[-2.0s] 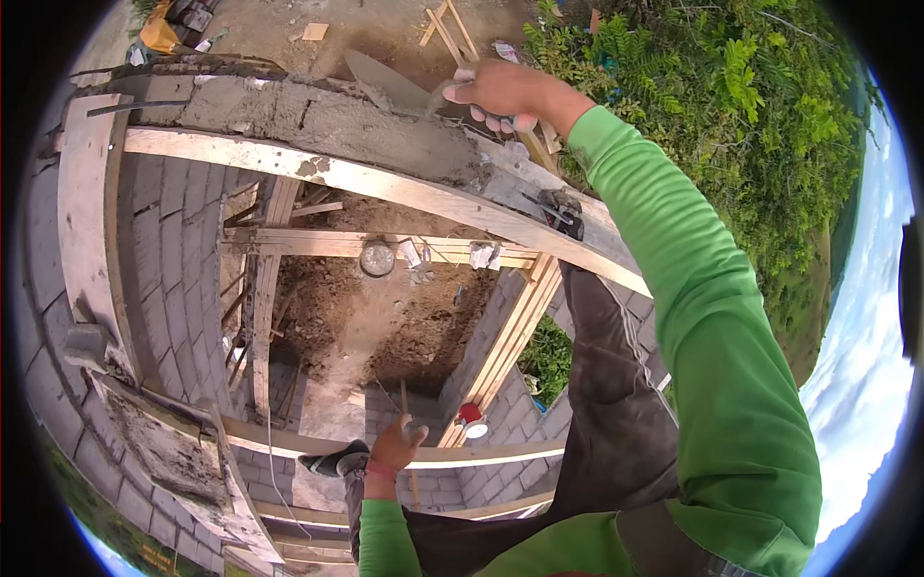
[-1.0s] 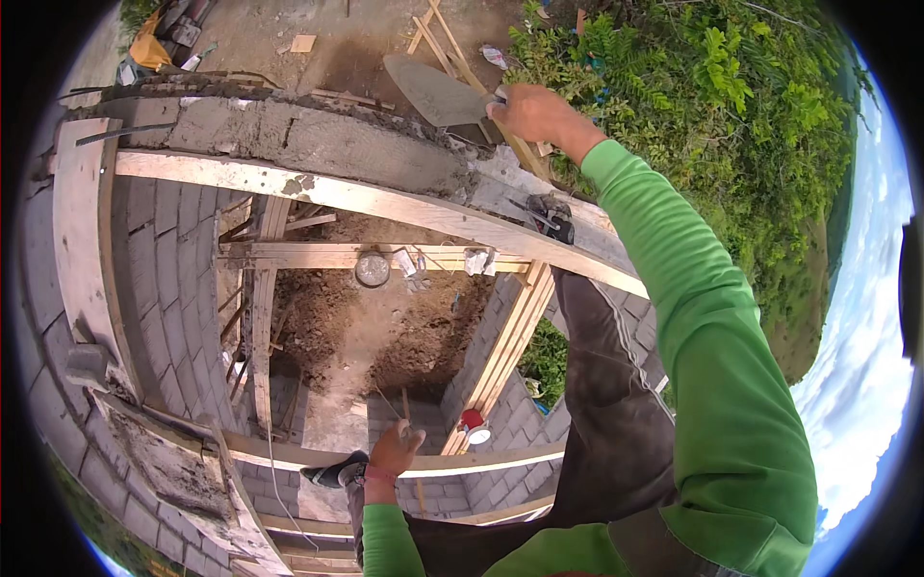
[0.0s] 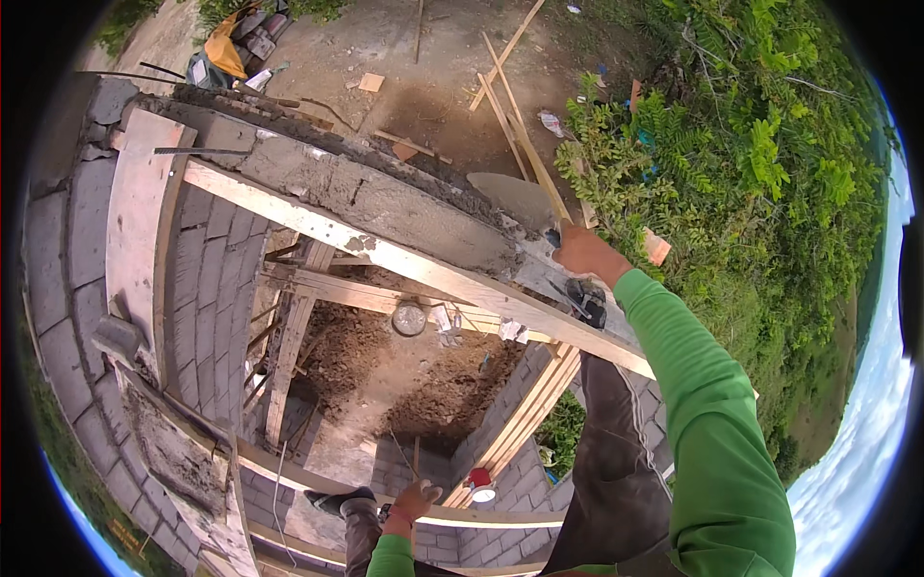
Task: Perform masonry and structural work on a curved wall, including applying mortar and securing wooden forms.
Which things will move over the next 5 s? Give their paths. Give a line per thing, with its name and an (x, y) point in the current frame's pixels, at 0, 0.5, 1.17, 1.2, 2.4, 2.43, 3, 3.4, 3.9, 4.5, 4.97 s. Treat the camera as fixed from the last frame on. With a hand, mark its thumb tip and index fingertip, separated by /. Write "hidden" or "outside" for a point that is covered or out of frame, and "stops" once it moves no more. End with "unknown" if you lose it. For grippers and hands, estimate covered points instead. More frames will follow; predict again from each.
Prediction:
masonry trowel: (525, 206) (527, 219) (473, 160) (461, 148) (405, 164) (414, 168) (541, 234) (350, 136) (370, 160) (425, 176) (530, 235)
left hand: (441, 489)/(427, 481) (371, 387)/(355, 374) (274, 193)/(276, 221) (274, 193)/(276, 221) (278, 204)/(277, 230) (277, 205)/(276, 231) (276, 202)/(277, 231) (276, 203)/(278, 229) (273, 203)/(276, 230) (268, 202)/(268, 235) (258, 203)/(260, 238)
right hand: (557, 249)/(566, 233) (531, 286)/(535, 277) (525, 228)/(528, 195) (515, 213)/(518, 181) (436, 157)/(419, 148) (445, 161)/(427, 152) (585, 240)/(577, 220) (384, 137)/(382, 121) (404, 158)/(396, 146) (461, 179)/(458, 163) (554, 240)/(552, 226)

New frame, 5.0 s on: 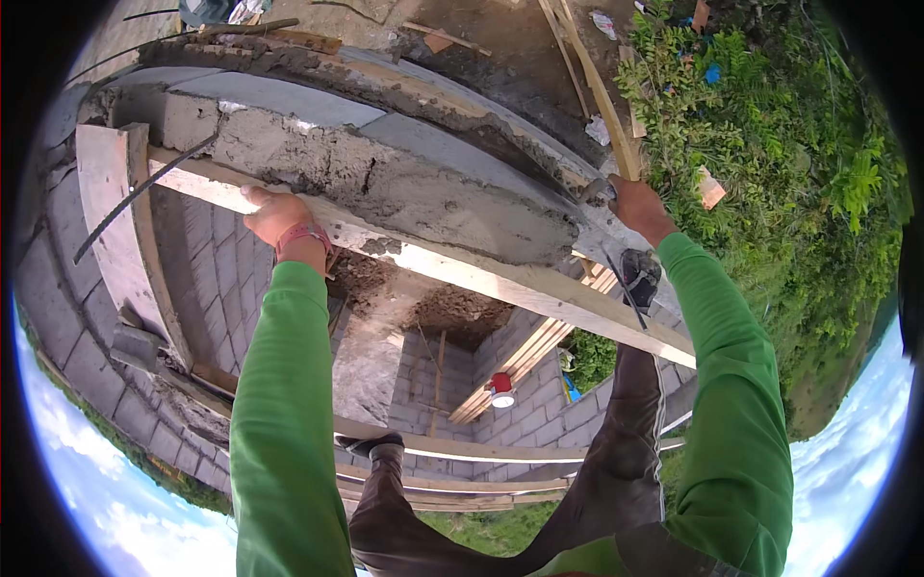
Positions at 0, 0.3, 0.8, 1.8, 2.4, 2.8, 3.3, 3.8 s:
masonry trowel: (589, 189) (592, 185) (600, 182) (483, 117) (305, 58) (270, 44) (360, 29) (530, 126)
left hand: (243, 186)/(258, 213) (247, 181)/(264, 207) (255, 183)/(267, 210) (258, 185)/(271, 205) (267, 182)/(277, 201) (275, 177)/(281, 198) (280, 174)/(284, 196) (248, 178)/(260, 207)
right hand: (617, 202)/(617, 182) (619, 200)/(620, 179) (630, 189)/(634, 165) (522, 110)/(529, 96) (335, 55)/(341, 34) (277, 42)/(297, 29) (388, 37)/(409, 24) (557, 137)/(573, 118)

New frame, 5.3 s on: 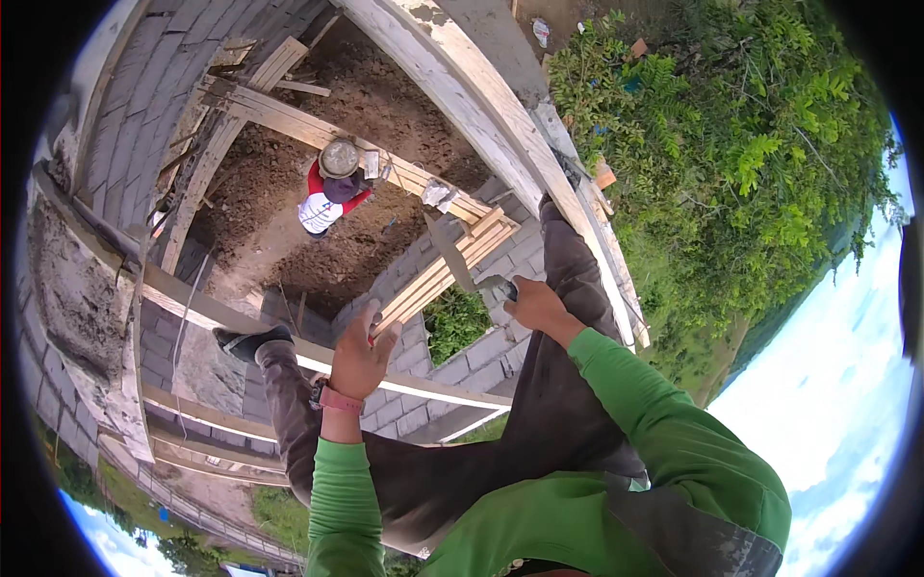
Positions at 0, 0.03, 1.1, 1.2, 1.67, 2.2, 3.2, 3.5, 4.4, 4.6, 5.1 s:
masonry trowel: (465, 268) (470, 267) (370, 165) (369, 164) (381, 195) (371, 210) (457, 211) (416, 187) (423, 200) (390, 210) (400, 221)
left hand: (395, 332)/(371, 306) (397, 325)/(372, 299) (348, 223)/(329, 193) (333, 224)/(317, 199) (237, 225)/(251, 190) (221, 310)/(211, 252) (370, 324)/(371, 292) (301, 315)/(301, 270) (219, 313)/(216, 276) (223, 324)/(218, 279) (203, 306)/(202, 262)
right hand: (506, 306)/(517, 287) (514, 302)/(524, 282) (476, 197)/(483, 196) (463, 177)/(471, 174) (450, 188)/(463, 189) (430, 209)/(448, 205) (502, 250)/(516, 248) (475, 223)/(488, 216) (487, 205)/(500, 202) (450, 215)/(467, 207) (473, 230)/(478, 226)

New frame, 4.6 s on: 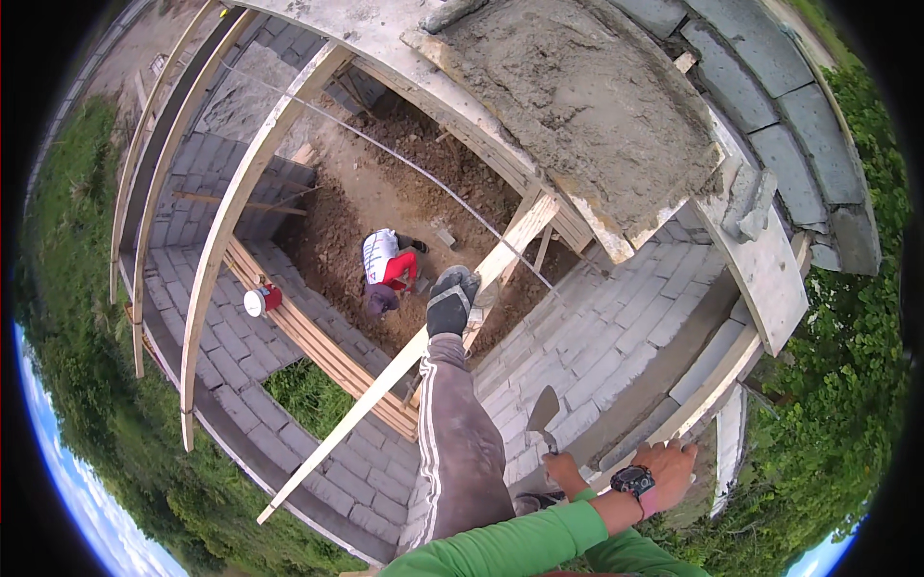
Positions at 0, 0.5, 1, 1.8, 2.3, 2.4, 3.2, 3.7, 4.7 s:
masonry trowel: (543, 418) (533, 428) (532, 425) (558, 445) (622, 352) (618, 324) (635, 183) (677, 95) (677, 95)
wooden mortar tray: (577, 108) (577, 108) (577, 108) (577, 108) (577, 108) (577, 108) (577, 108) (577, 108) (591, 92)
left hand: (683, 474)/(682, 456) (689, 463)/(688, 447) (704, 459)/(701, 446) (657, 504)/(650, 484) (694, 463)/(690, 438) (696, 464)/(694, 438) (668, 402)/(687, 373) (632, 308)/(650, 267) (512, 70)/(463, 73)
right hand: (544, 458)/(548, 464) (535, 474)/(539, 476) (553, 458)/(557, 466) (543, 472)/(550, 471) (603, 401)/(615, 396) (606, 382)/(619, 376) (639, 241)/(654, 236) (657, 239)/(676, 239) (637, 212)/(653, 226)

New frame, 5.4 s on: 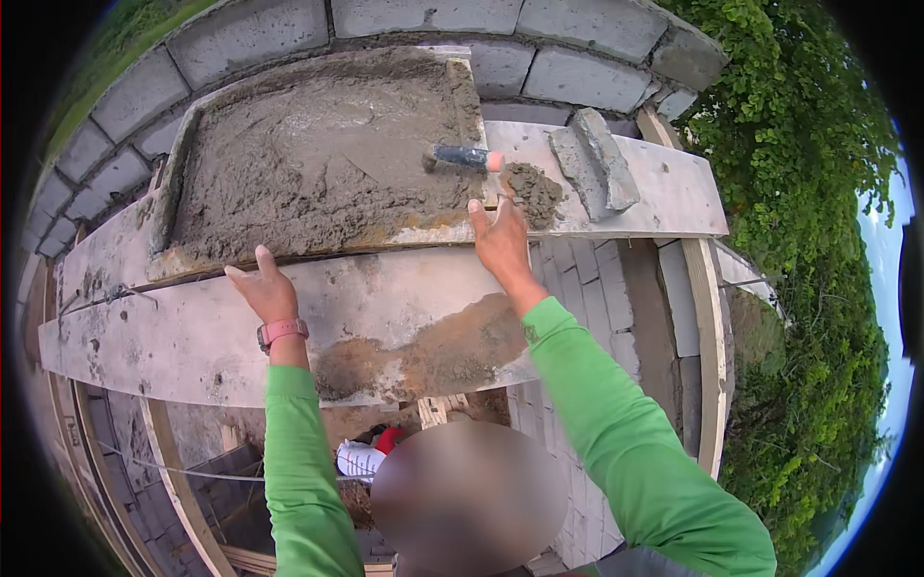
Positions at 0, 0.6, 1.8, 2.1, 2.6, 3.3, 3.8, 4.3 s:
wooden mortar tray: (325, 159) (447, 193) stops
claw hammer with wooden handle: hidden hidden hidden (632, 142) (533, 431) (443, 454) (450, 466) (477, 459)
left hand: (266, 246)/(234, 266) (497, 294)/(497, 262) (507, 287)/(508, 258) (496, 282)/(495, 256) (476, 278)/(476, 264) (446, 425)/(444, 411) (418, 414)/(422, 387) (419, 385)/(425, 381)
right hand: (473, 208)/(503, 203) (574, 90)/(578, 77) unknown

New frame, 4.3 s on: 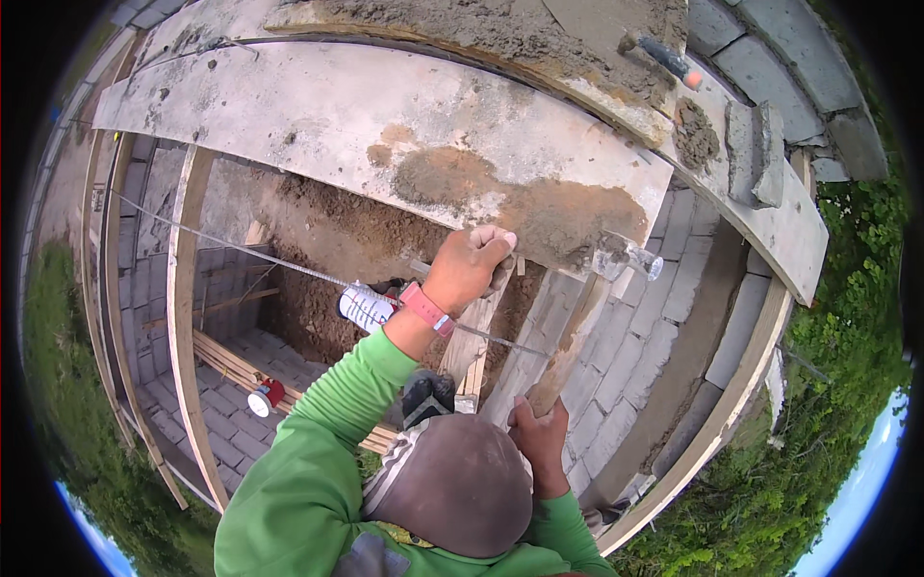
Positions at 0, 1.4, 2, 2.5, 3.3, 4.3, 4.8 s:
claw hammer with wooden handle: (577, 329) (494, 322) (506, 323) (525, 319) (511, 326) (595, 38) (611, 68)
left hand: (514, 233)/(518, 235) (501, 292)/(500, 287) (499, 232)/(532, 252) (505, 235)/(525, 252) (483, 238)/(497, 248) (393, 128)/(340, 96) unknown
right hand: (521, 398)/(525, 399) (464, 372)/(482, 366) (469, 406)/(480, 392) (494, 437)/(502, 430) (496, 420)/(502, 402) (617, 98)/(641, 89) (640, 138)/(656, 112)

